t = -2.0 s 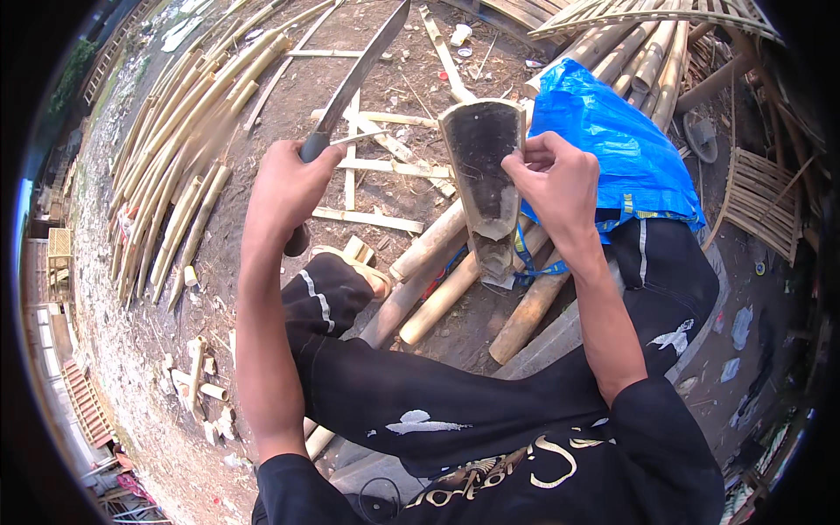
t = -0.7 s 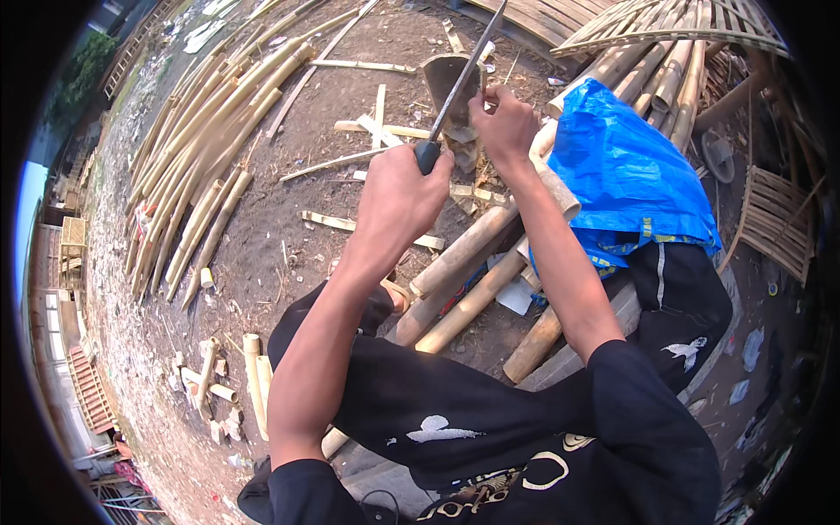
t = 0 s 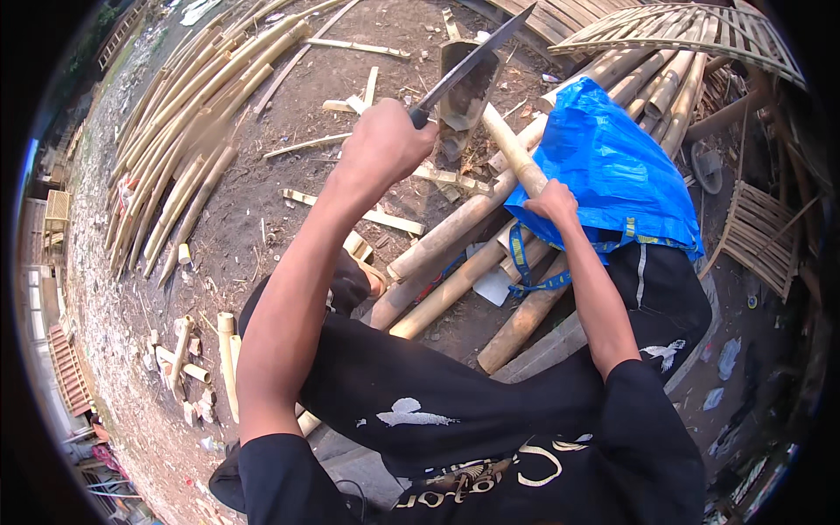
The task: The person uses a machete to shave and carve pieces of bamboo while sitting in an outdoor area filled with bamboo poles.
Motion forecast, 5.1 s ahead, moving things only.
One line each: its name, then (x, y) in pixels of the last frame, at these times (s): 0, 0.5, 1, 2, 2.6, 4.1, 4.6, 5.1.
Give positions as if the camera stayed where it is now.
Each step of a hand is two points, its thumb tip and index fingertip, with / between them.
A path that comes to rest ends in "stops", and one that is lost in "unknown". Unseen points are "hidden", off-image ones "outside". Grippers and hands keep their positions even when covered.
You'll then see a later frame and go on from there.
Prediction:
machete with dark handle: (457, 75) (456, 73) (469, 87) (470, 101) (438, 98) (421, 107) (418, 112) (430, 119)
split half-section of bamboo: (465, 92) (459, 86) (468, 90) (477, 95) (457, 92) (434, 83) (435, 79) (453, 76)
short round bamboo pole: (517, 154) (697, 3) (565, 74) (734, 50) (569, 101) (527, 99) (585, 27) (689, 35)
left hand: (431, 130)/(402, 144) (412, 135)/(398, 136) (420, 139)/(407, 136) (411, 141)/(407, 139) (389, 145)/(377, 142) (384, 146)/(376, 147) (379, 152)/(372, 150) (396, 156)/(391, 152)
right hand: (526, 208)/(550, 195) (670, 76)/(666, 71) (600, 224)/(598, 212) (722, 216)/(712, 177) (595, 217)/(590, 207) (556, 208)/(557, 202) (535, 163)/(546, 157) (649, 117)/(654, 95)

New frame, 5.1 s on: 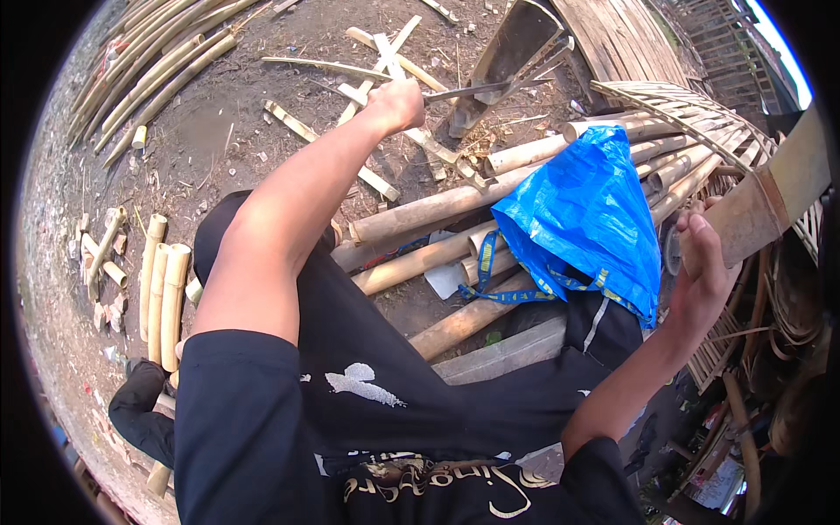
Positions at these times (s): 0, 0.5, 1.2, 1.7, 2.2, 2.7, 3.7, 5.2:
machete with dark handle: (462, 92) (465, 100) (457, 114) (450, 114) (447, 108) (451, 122) (428, 126) (422, 143)
split half-section of bamboo: (508, 63) (516, 69) (525, 69) (506, 73) (492, 67) (530, 86) (480, 82) (465, 40)
short round bamboo pole: (774, 190) (576, 144) (537, 152) (671, 141) (628, 118) (527, 172) (679, 128) (568, 210)
left hand: (408, 113)/(404, 106) (417, 118)/(414, 115) (408, 130)/(407, 126) (411, 132)/(406, 129) (405, 127)/(399, 127) (407, 131)/(401, 127) (397, 142)/(393, 141) (357, 175)/(331, 165)
right hand: (699, 219)/(707, 200) (554, 232)/(553, 227) (506, 229)/(506, 226) (570, 169)/(577, 168) (600, 204)/(597, 195) (511, 247)/(512, 247) (616, 206)/(617, 193) (534, 254)/(529, 249)

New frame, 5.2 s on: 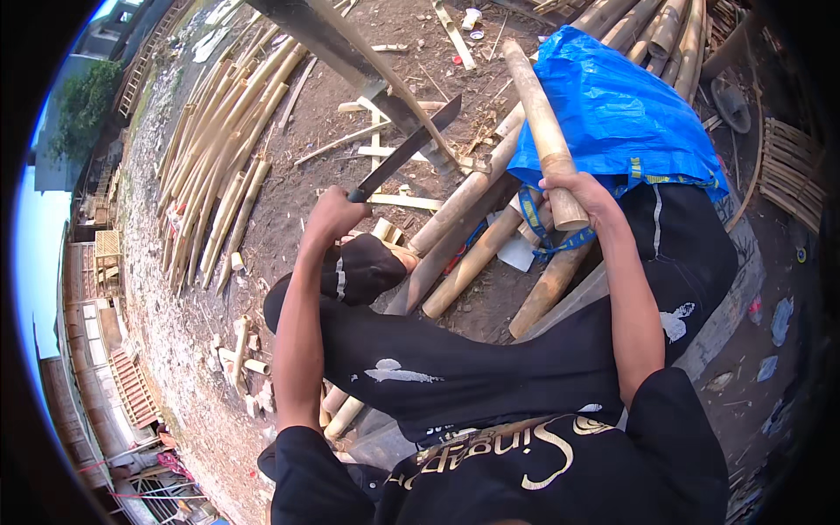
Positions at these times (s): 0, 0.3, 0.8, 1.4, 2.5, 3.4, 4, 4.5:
machete with dark handle: (398, 157) (428, 175) (424, 160) (448, 120) (458, 125) (448, 70) (448, 76) (453, 80)
split half-section of bamboo: (367, 76) (390, 82) (408, 74) (471, 52) (485, 49) (450, 10) (452, 19) (462, 27)
short round bamboo pole: (546, 129) (546, 120) (500, 137) (533, 117) (549, 49) (513, 35) (492, 29) (501, 29)
left hand: (363, 205)/(349, 208) (394, 223)/(383, 226) (396, 204)/(388, 206) (417, 143)/(413, 144) (434, 158)/(433, 158) (430, 92)/(425, 95) (436, 100)/(433, 100) (444, 102)/(439, 103)
right hand: (540, 185)/(541, 183) (542, 195)/(547, 179) (519, 219)/(524, 196) (537, 194)/(546, 173) (533, 168)/(543, 165) (520, 106)/(526, 105) (507, 75)/(514, 75) (501, 88)/(509, 91)

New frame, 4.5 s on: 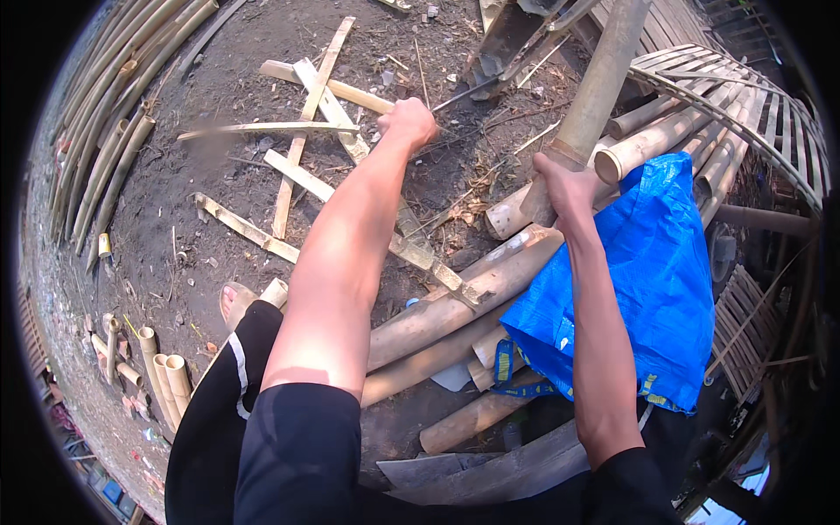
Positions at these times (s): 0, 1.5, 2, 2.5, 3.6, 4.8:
machete with dark handle: (459, 96) (445, 100) (451, 99) (456, 98) (413, 256) (538, 247)
split half-section of bamboo: (522, 31) (484, 37) (500, 38) (510, 29) outside outside
short round bamboo pole: (597, 85) (569, 60) (525, 112) (527, 109) (680, 334) (753, 356)
left hand: (430, 125)/(420, 120) (405, 136)/(395, 129) (410, 134)/(397, 128) (416, 134)/(407, 127) (322, 325)/(298, 328) (427, 324)/(392, 309)
right hand: (540, 169)/(545, 174) (536, 120)/(550, 122) (523, 143)/(540, 142) (527, 165)/(538, 166) (607, 425)/(609, 409) (674, 412)/(674, 399)

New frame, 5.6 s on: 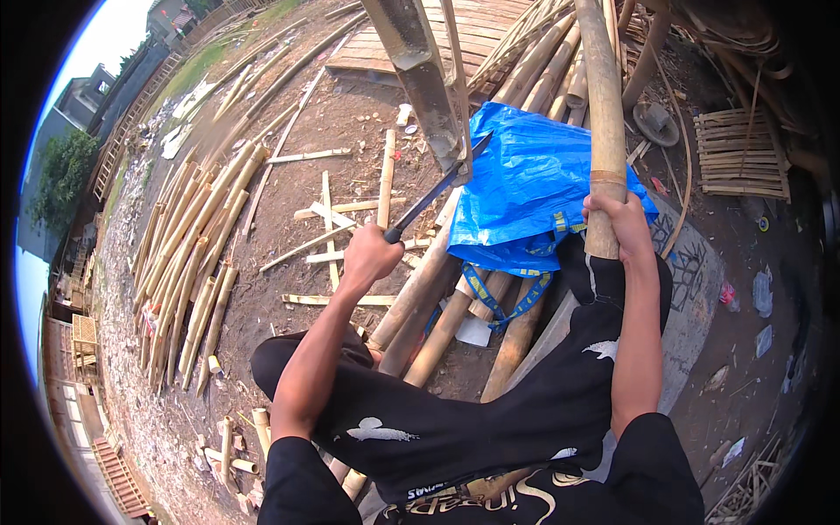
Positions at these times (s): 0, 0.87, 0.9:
machete with dark handle: (428, 198) (690, 272) (689, 268)
split half-section of bamboo: (420, 68) (784, 218) (777, 224)
short round bamboo pole: (606, 118) (773, 363) (765, 356)
left hand: (393, 245)/(384, 249) (648, 273)/(639, 259) (647, 270)/(640, 256)
right hand: (592, 197)/(592, 195) (716, 412)/(716, 410) (713, 407)/(712, 405)

